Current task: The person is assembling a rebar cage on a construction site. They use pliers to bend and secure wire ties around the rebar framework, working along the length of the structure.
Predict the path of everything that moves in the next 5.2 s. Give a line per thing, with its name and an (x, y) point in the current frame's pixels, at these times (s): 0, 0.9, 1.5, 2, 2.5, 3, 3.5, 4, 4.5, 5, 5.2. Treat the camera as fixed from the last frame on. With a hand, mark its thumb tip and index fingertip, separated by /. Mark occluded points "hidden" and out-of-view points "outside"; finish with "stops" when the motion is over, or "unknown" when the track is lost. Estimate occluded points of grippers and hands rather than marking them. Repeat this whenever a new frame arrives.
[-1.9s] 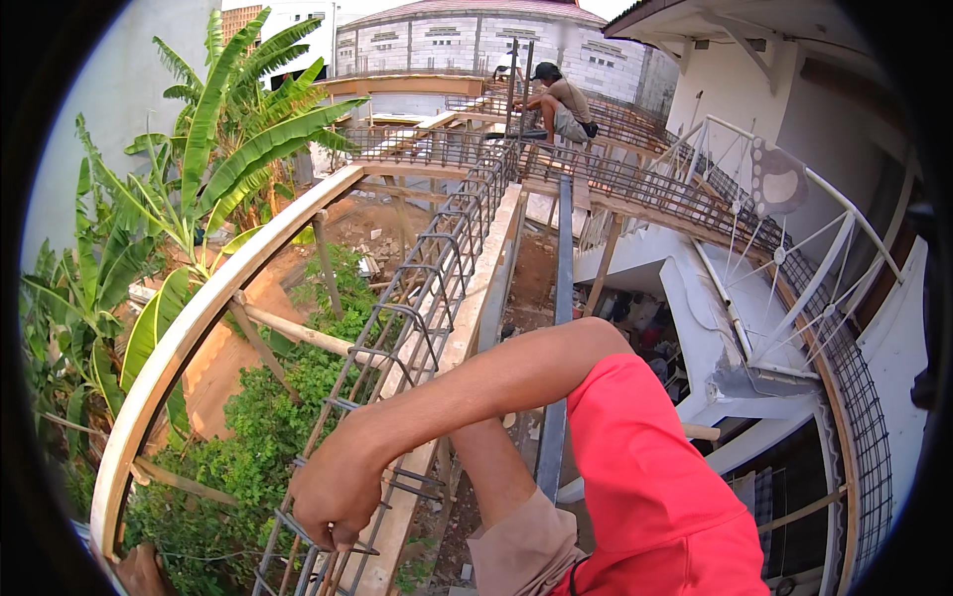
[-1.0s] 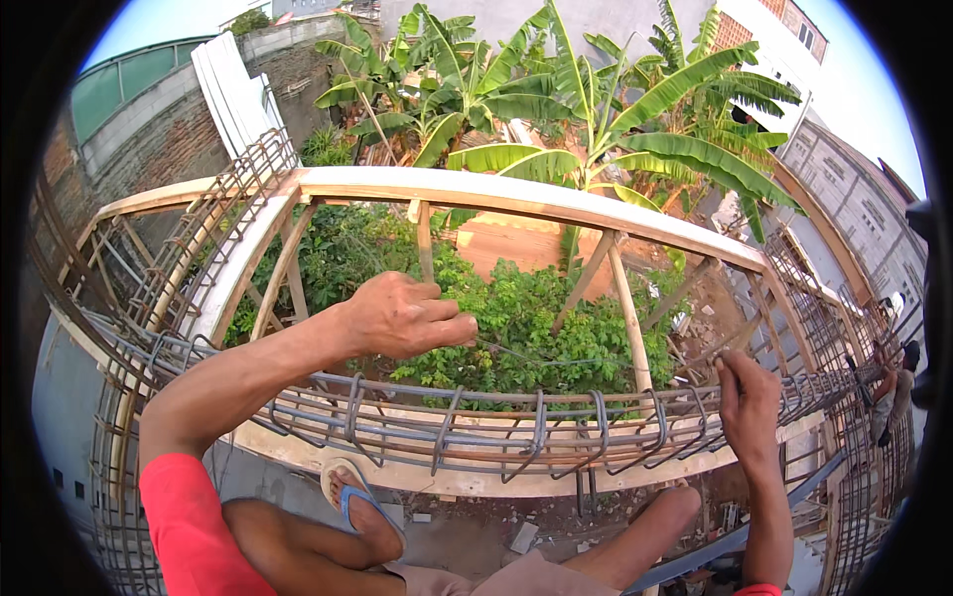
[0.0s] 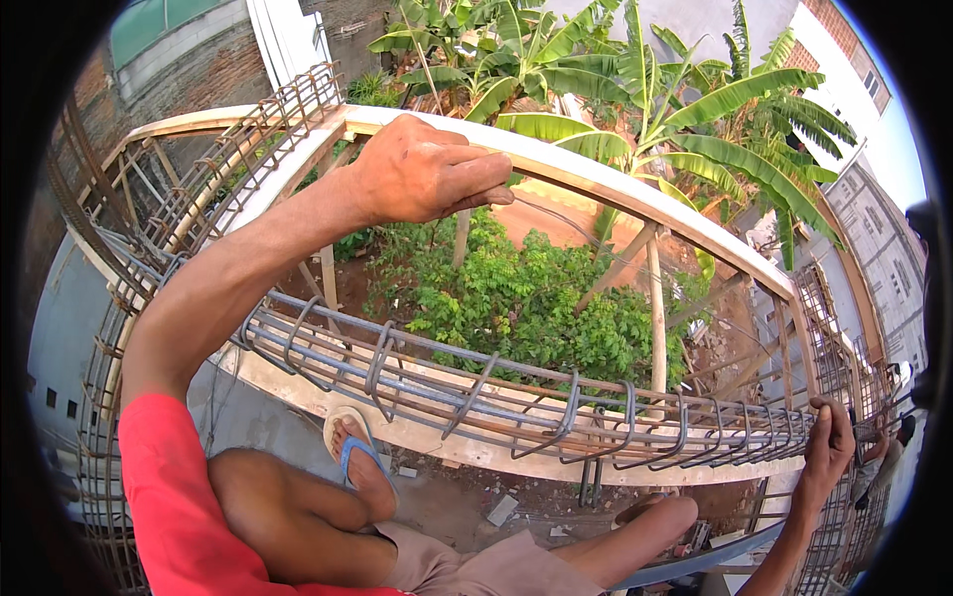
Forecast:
long dark tie wire: (610, 246) (629, 261) (711, 195) (571, 122) (713, 112) (517, 163) (442, 72) (608, 210) (519, 156) (522, 172) (508, 147)
left hand: (496, 193)/(486, 164) (526, 195)/(503, 165) (512, 139)/(470, 113) (376, 103)/(339, 93) unknown
right hand: (810, 445)/(797, 447) (831, 474)/(819, 466) (840, 371)/(834, 364) (788, 368)/(790, 372) (759, 318)/(751, 326) (678, 311)/(673, 312) (700, 275)/(693, 238) (704, 258)/(703, 237) (602, 248)/(577, 213) (663, 209)/(662, 197) (670, 193)/(672, 181)

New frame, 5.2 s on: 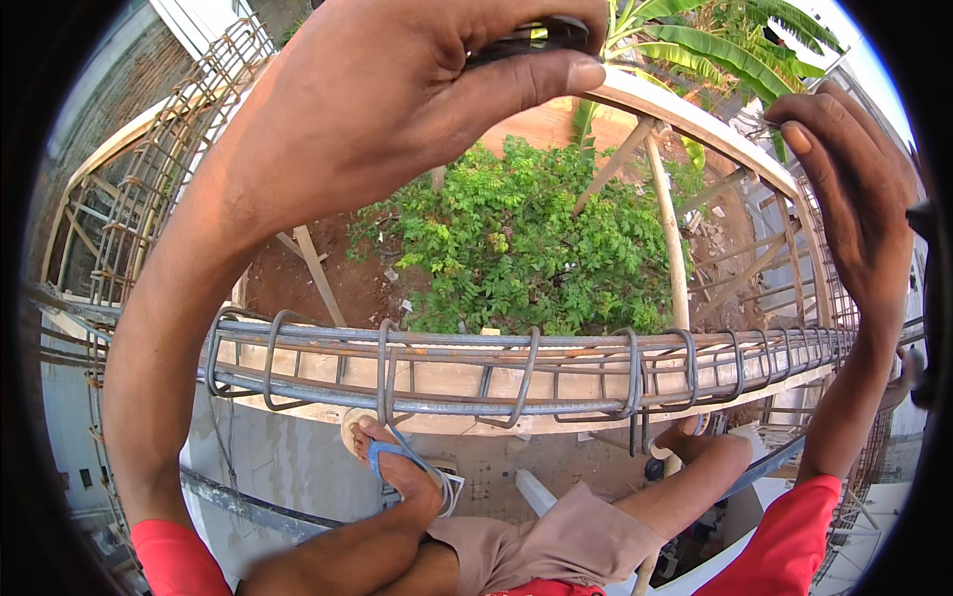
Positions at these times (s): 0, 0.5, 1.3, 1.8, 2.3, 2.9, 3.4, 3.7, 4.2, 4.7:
long dark tie wire: (536, 37) (442, 40) outside (645, 74) (755, 108) (634, 452) (642, 283) (635, 318) (633, 321) hidden
right hand: (794, 133)/(788, 112) (546, 117)/(511, 79) unknown

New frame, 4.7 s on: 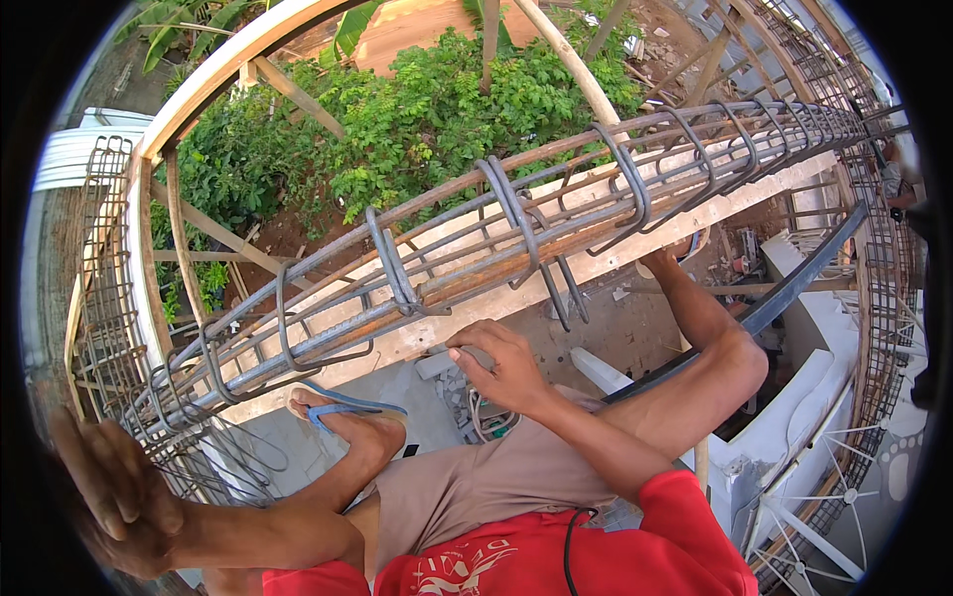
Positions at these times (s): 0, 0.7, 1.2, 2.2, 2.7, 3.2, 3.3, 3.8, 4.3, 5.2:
short piece of tie wire: hidden (433, 322) (436, 316) (455, 311) (469, 300) (440, 315) (444, 319) (449, 319) (452, 316) (454, 303)
right hand: (453, 357)/(455, 341) (492, 325)/(491, 317) (468, 324)/(469, 306) (459, 314)/(457, 305) (464, 308)/(462, 309) (461, 322)/(467, 321) (461, 329)/(467, 325) (467, 341)/(468, 338) (478, 338)/(476, 334) (483, 317)/(475, 300)

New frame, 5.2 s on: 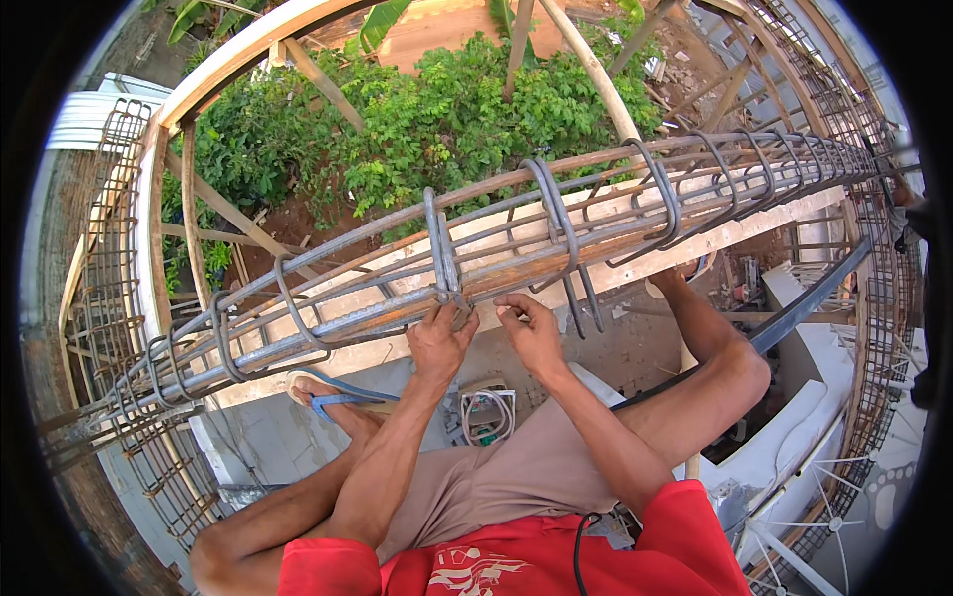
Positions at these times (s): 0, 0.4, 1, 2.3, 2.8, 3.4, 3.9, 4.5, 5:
short piece of tie wire: (471, 302) (462, 303) (463, 306) (458, 314) (457, 313) (460, 315) (469, 324) (458, 311) (453, 309)
left hand: (473, 314)/(458, 302) (472, 312)/(457, 298) (472, 312)/(457, 301) (471, 314)/(454, 306) (469, 316)/(454, 305) (469, 320)/(455, 303) (476, 341)/(469, 326) (474, 333)/(479, 322) (466, 320)/(472, 320)
right hand: (499, 319)/(492, 301) (500, 335)/(480, 290) (493, 348)/(502, 307) (495, 345)/(493, 310) (479, 340)/(476, 301) (481, 330)/(482, 315) (482, 329)/(481, 323) (480, 351)/(491, 335) (556, 316)/(576, 292)

